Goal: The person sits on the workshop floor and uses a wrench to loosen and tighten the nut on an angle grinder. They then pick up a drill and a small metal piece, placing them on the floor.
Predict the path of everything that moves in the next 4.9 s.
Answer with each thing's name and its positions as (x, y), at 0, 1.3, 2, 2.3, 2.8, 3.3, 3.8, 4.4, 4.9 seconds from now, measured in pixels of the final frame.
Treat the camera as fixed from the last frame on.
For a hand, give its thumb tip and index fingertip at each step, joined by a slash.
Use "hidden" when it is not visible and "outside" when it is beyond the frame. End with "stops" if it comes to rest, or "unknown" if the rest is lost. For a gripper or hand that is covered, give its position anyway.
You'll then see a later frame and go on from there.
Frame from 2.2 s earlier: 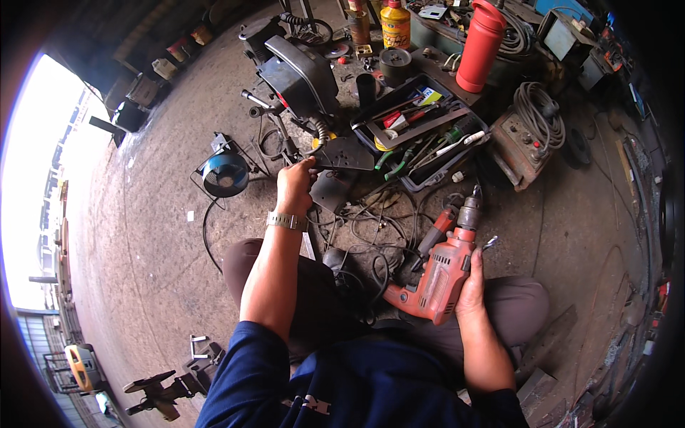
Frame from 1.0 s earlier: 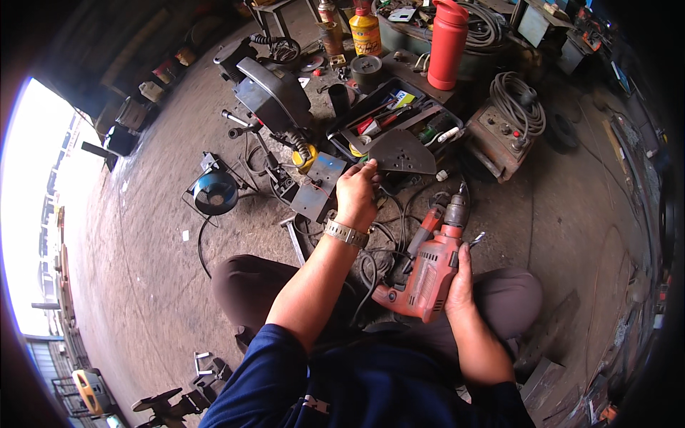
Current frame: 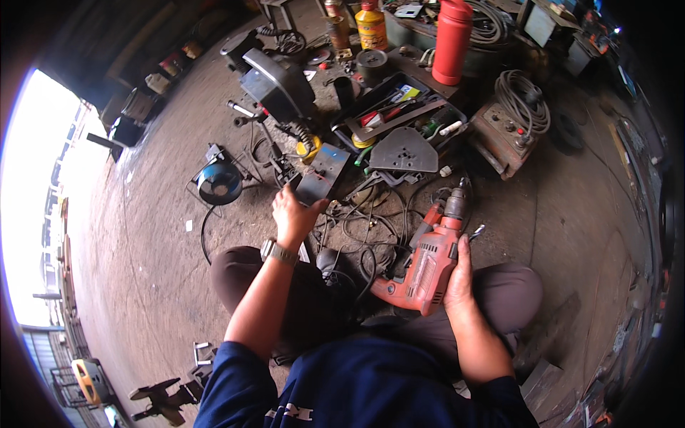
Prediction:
red electric drill: (432, 263) (431, 266) (417, 270) (408, 273) (361, 251) (360, 254) (352, 242) stops
metal block with blue paint: (322, 174) (267, 228) (277, 243) (281, 247) (276, 244) stops
drill bit: (476, 232) (466, 234) (442, 233) (434, 237) (383, 213) (380, 233) (372, 237) (374, 237) (375, 244)
left hand: (326, 201)/(292, 186) (264, 255)/(249, 239) (291, 257)/(272, 258) (296, 260)/(279, 261) (232, 220)/(236, 215) (364, 249)/(363, 243) (358, 235)/(346, 237) (359, 238)/(354, 233) (359, 238)/(353, 232)
right hand: (471, 235)/(436, 230) (462, 239)/(432, 237) (440, 240)/(415, 246) (426, 246)/(405, 250) (379, 220)/(355, 233) (372, 232)/(363, 241) (366, 240)/(369, 250) (367, 242)/(375, 253) (370, 248)/(376, 256)

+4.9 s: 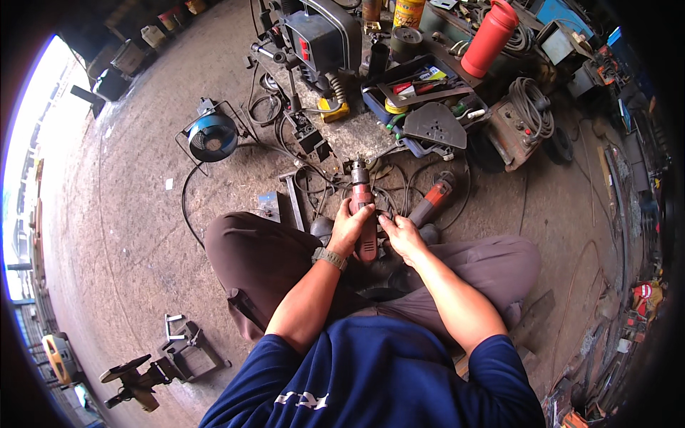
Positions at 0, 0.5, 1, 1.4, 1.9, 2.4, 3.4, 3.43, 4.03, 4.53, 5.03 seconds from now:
fan-shaped metal plate with holes: (436, 125) (436, 125) (436, 125) (436, 125) (437, 125) (468, 137) hidden hidden hidden hidden hidden
drill bit: (385, 213) (383, 212) (393, 216) (427, 184) (474, 138) (509, 147) hidden hidden (435, 112) (434, 100) (510, 109)
steel L-shaped square: (428, 97) (428, 97) (428, 97) (428, 97) (428, 97) (428, 97) (428, 97) (428, 97) (428, 97) (420, 103) (501, 94)
left hand: (372, 205)/(362, 199) (364, 195)/(355, 192) (367, 197)/(358, 193) (369, 193)/(358, 190) (368, 195)/(360, 193) (364, 194)/(356, 193) (359, 204)/(351, 199) stops
right hand: (381, 217)/(384, 226) (377, 213)/(378, 218) (387, 218)/(384, 222) (398, 217)/(399, 220) (461, 140)/(459, 146) (493, 149)/(494, 153) (470, 260)/(475, 265) (471, 260)/(475, 265) (437, 118)/(430, 96) (441, 107)/(442, 97) (506, 109)/(512, 105)

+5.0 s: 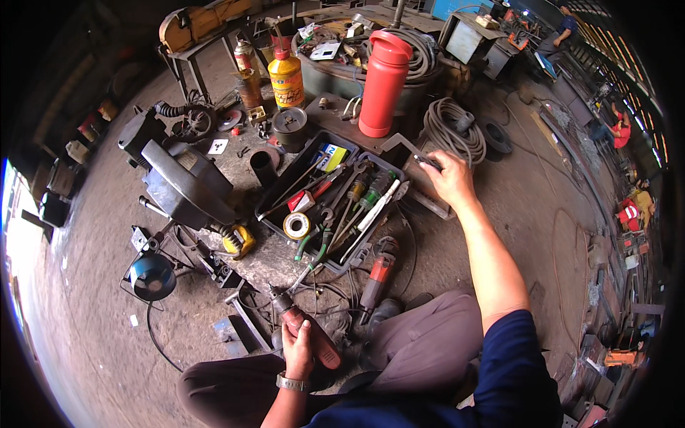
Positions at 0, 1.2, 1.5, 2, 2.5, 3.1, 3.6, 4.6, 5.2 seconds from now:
drill bit: (428, 162) (332, 176) (320, 170) (344, 192) (322, 183) (321, 179) (332, 221) (342, 193) (351, 197)
steel L-shaped square: (412, 150) (351, 138) stops
yellow tape roll: (296, 225) (296, 225) (296, 225) (296, 225) (296, 225) (303, 180) (280, 185) stops
green-handled pliers: (317, 241) (317, 241) (317, 241) (317, 241) (317, 241) (317, 241) (314, 242) (302, 182) (302, 182)
right hand: (423, 163)/(429, 155) (336, 185)/(325, 170) (333, 176)/(323, 165) (352, 202)/(345, 190) (328, 191)/(319, 178) (321, 187)/(317, 174) (348, 223)/(333, 214) (350, 198)/(344, 190) (363, 201)/(350, 184)

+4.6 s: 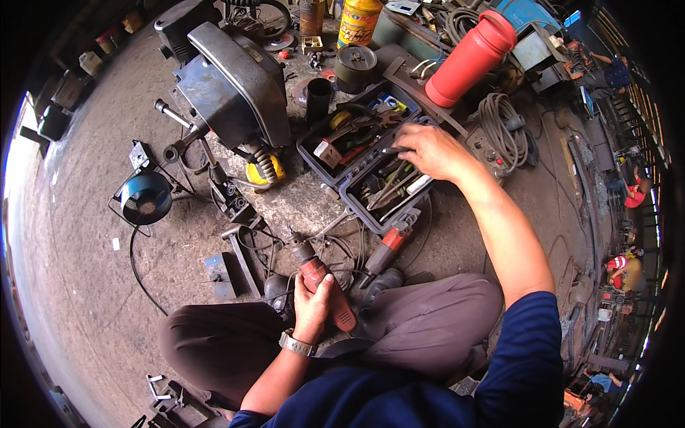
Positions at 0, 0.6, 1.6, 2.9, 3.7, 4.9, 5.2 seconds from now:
drill bit: (395, 150) (402, 157) (378, 110) hidden (404, 158) hidden hidden
yellow-handled screwdriver: hidden hidden (370, 122) (384, 112) stops
right hand: (403, 158)/(398, 147) (413, 165)/(405, 144) (388, 116)/(382, 95) (410, 132)/(401, 115) (428, 168)/(412, 154) (361, 203)/(351, 186) (311, 213)/(300, 194)

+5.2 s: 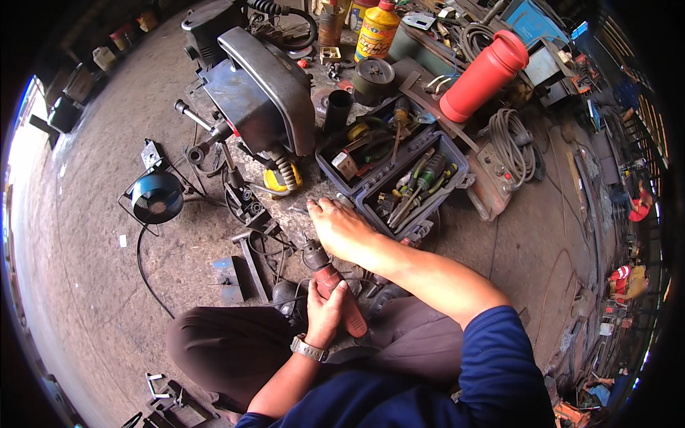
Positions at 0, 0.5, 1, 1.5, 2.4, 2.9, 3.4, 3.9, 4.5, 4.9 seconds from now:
small red and white box: (345, 165) (340, 163) (389, 134) (415, 157) hidden hidden hidden hidden (433, 147) (433, 147)
yellow-handled screwdriver: (399, 126) (399, 126) (399, 126) (399, 126) (399, 126) (381, 115) (380, 115) hidden hidden hidden
left hand: (343, 284)/(324, 275) (345, 284)/(327, 276) (346, 286)/(330, 277) (346, 285)/(327, 277) (346, 289)/(327, 281) (347, 289)/(329, 281) (347, 289)/(331, 281) (354, 283)/(337, 275) (355, 278)/(343, 274) (348, 291)/(332, 282)
right hand: (325, 221)/(314, 203) (346, 167)/(339, 152) (401, 142)/(398, 119) (428, 165)/(426, 142) (420, 159)/(419, 150) (407, 141)/(399, 126) (403, 134)/(410, 127) (401, 149)/(394, 142) (373, 258)/(386, 246) (353, 312)/(356, 269)

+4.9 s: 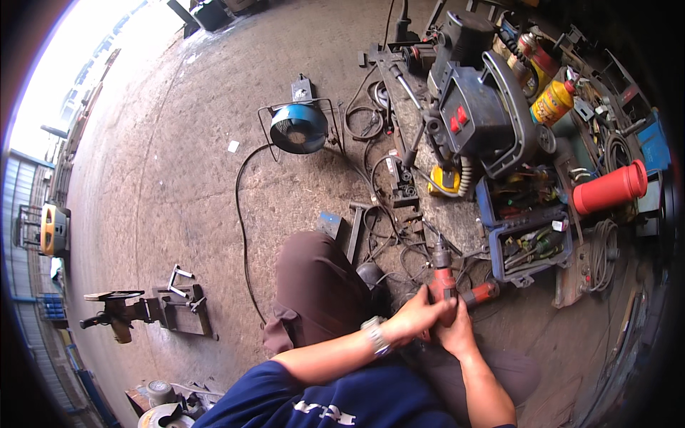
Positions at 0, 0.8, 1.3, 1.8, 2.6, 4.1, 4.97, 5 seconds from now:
red electric drill: (444, 291) (448, 308) (450, 313) (449, 315) (434, 303) (436, 301) (428, 306) (429, 307)
blue fan in wire frame: (299, 127) (300, 129) (299, 129) (301, 135) (296, 142) (333, 137) stops
left hand: (452, 300)/(433, 287) (274, 112)/(266, 111) (260, 116)/(256, 124) (254, 122)/(259, 136) (255, 144)/(258, 159) (436, 282)/(441, 284) (417, 273)/(433, 288) (418, 274)/(434, 289)
right hand: (432, 320)/(455, 287) (438, 339)/(463, 306) (438, 339)/(461, 306) (437, 338)/(459, 309) (423, 331)/(449, 299) (504, 195)/(500, 192) (544, 216)/(544, 202) (545, 215)/(546, 201)

